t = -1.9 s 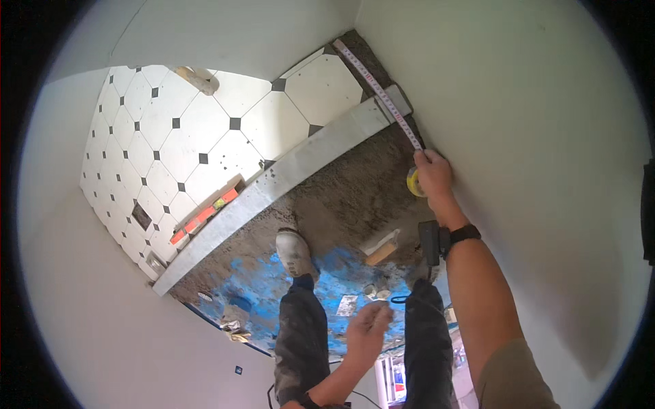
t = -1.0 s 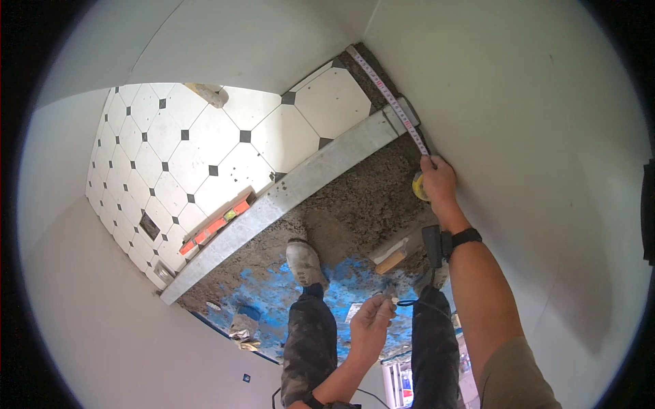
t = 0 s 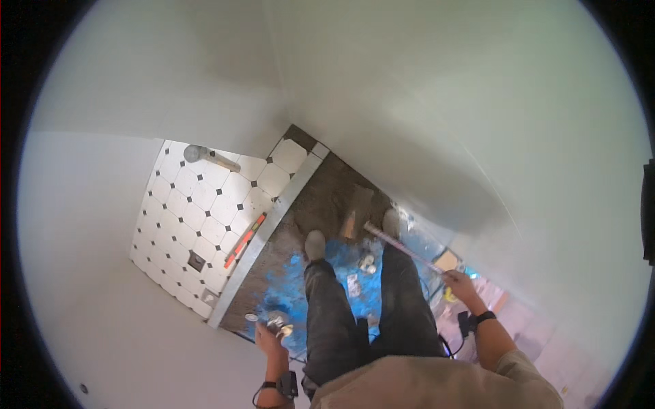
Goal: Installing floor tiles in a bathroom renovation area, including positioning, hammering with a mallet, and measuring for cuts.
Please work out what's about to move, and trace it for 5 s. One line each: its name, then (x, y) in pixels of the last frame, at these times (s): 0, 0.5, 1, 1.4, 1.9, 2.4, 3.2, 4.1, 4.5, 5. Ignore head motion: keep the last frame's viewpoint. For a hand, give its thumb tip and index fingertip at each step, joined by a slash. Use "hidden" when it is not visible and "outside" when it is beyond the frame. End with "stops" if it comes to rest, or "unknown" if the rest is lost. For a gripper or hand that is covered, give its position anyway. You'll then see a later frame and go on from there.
yellow tape measure: (449, 292) (434, 374) (425, 386) (456, 385) (475, 364) (523, 339) (566, 273) (590, 170) (589, 132) (586, 115)
left hand: (257, 320)/(267, 318) (273, 303)/(273, 298) (443, 327)/(439, 323) (501, 328)/(497, 323) (516, 326)/(512, 319) (541, 312)/(537, 308) (575, 220)/(574, 220) (575, 157)/(573, 156) (583, 129)/(582, 129) (582, 109)/(580, 108)
right hand: (442, 276)/(441, 274) (440, 361)/(435, 363) (438, 378)/(432, 375) (464, 382)/(462, 380) (478, 365)/(478, 363) (529, 335)/(527, 335) (570, 266)/(568, 268) (590, 161)/(589, 164) (588, 122)/(586, 126) (584, 107)/(580, 111)

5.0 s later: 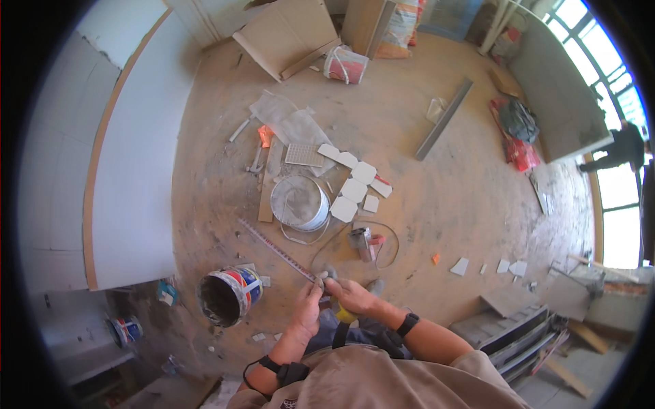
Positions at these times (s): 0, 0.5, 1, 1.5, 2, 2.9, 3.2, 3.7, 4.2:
yellow tape measure: (346, 313) (322, 260) (370, 242) (381, 231) (376, 229) (368, 227) (370, 231) (352, 245) (326, 263)
red pencil: (383, 180) (383, 180) (383, 180) (379, 181) (375, 186) (367, 179) (363, 169) (355, 149) (327, 184)
L-shaped white tile with black corner accents: (356, 182) (356, 182) (356, 182) (356, 182) (356, 182) (380, 179) (377, 166) (345, 173) (304, 185)
left hand: (318, 281)/(328, 279) (308, 241)/(314, 241) (356, 237)/(360, 238) (378, 232)/(380, 228) (373, 229)/(375, 225) (366, 224)/(369, 223) (366, 227)/(370, 226) (339, 241)/(343, 240) (311, 259)/(315, 258)
right hand: (327, 280)/(326, 287) (381, 221)/(385, 230) (388, 186)/(392, 187) (382, 183)/(383, 179) (375, 188)/(375, 186) (371, 179)/(372, 179) (372, 155)/(378, 154) (348, 151)/(354, 158) (323, 168)/(320, 173)

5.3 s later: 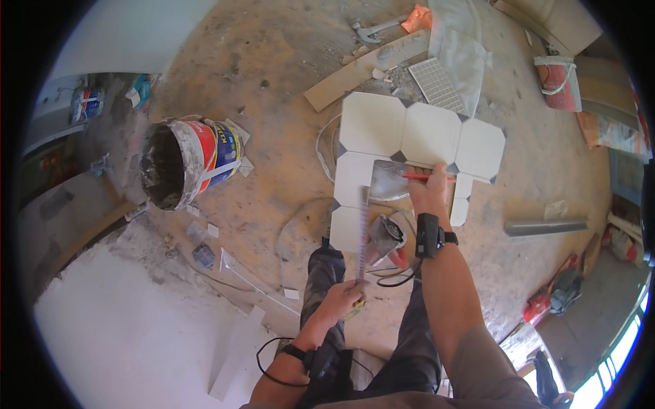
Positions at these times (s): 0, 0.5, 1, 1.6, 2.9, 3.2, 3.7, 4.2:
yellow tape measure: (355, 306) (326, 273) (336, 265) (331, 330) (333, 270) (336, 269) (336, 270) (330, 272)
red pencil: (420, 177) (419, 166) (439, 175) (387, 220) (353, 185) (362, 177) (363, 176) (348, 180)
L-shaped white tile with black corner accents: (399, 135) (394, 124) (394, 124) (385, 125) stops
left hand: (361, 285)/(365, 289) (314, 244)/(320, 241) (324, 236)/(330, 238) (347, 302)/(349, 307) (332, 241)/(337, 241) stops
right hand: (445, 162)/(432, 151) (441, 152)/(429, 142) (435, 153)/(425, 157) (365, 224)/(369, 230) (341, 196)/(349, 201) (348, 182)/(357, 192) (351, 177)/(356, 173) (337, 188)/(340, 181)

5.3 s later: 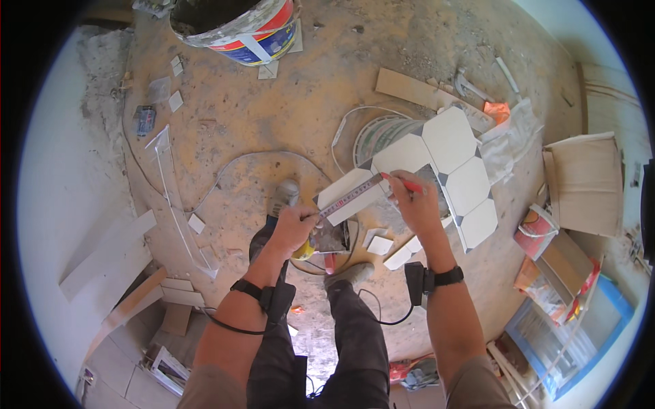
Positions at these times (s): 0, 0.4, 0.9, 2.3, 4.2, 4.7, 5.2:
yellow tape measure: (304, 249) (316, 265) (252, 192) (308, 151) (317, 150) (310, 156) (281, 177)
red pencil: (404, 184) (414, 208) (397, 225) (387, 203) (384, 216) (378, 217) (351, 236)
left hand: (318, 218)/(321, 218) (327, 237)/(329, 236) (308, 187)/(306, 183) (357, 160)/(355, 159) (359, 157)/(358, 156) (352, 160)/(350, 161) (322, 182)/(320, 183)
right hand: (393, 178)/(391, 179) (402, 203)/(402, 203) (387, 216)/(377, 213) (375, 189)/(365, 198) (384, 204)/(386, 200) (378, 206)/(381, 201) (350, 227)/(353, 221)

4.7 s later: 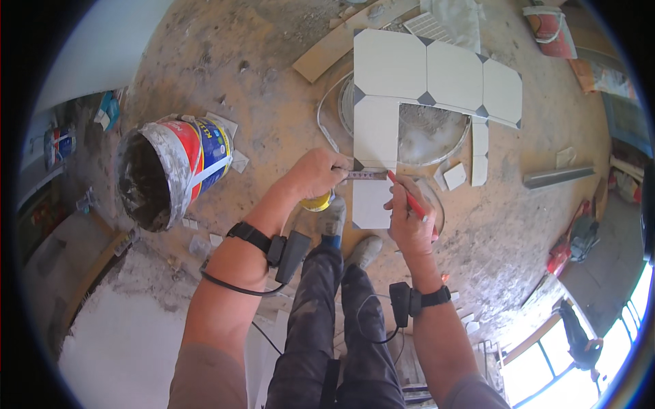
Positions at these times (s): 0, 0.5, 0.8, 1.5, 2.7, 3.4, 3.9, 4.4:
yellow tape measure: (317, 200) (318, 232) (318, 245) (318, 266) (407, 275) (412, 272) (420, 268) (420, 268)
red pencil: (406, 195) (403, 228) (398, 241) (399, 263) (420, 267) hidden hidden hidden
L-shaped white tile with black corner accents: (409, 82) (409, 82) (409, 82) (409, 82) (409, 82) (431, 78) (458, 99) (418, 72)
red-handled electric tile saw: (432, 222) (432, 222) (432, 222) (432, 222) (432, 222) (427, 218) (511, 287) (513, 189)
left hand: (344, 173)/(346, 171) (344, 209)/(346, 209) (344, 223)/(345, 221) (346, 248)/(346, 246) (324, 188)/(319, 171) (318, 152)/(319, 150) (346, 92)/(335, 103) (331, 108)/(321, 119)
right hand: (398, 188)/(396, 180) (395, 222)/(394, 215) (390, 238)/(389, 230) (394, 255)/(394, 250) (408, 271)/(414, 273) (435, 228)/(428, 221) (528, 301)/(506, 263) (574, 193)/(521, 137)

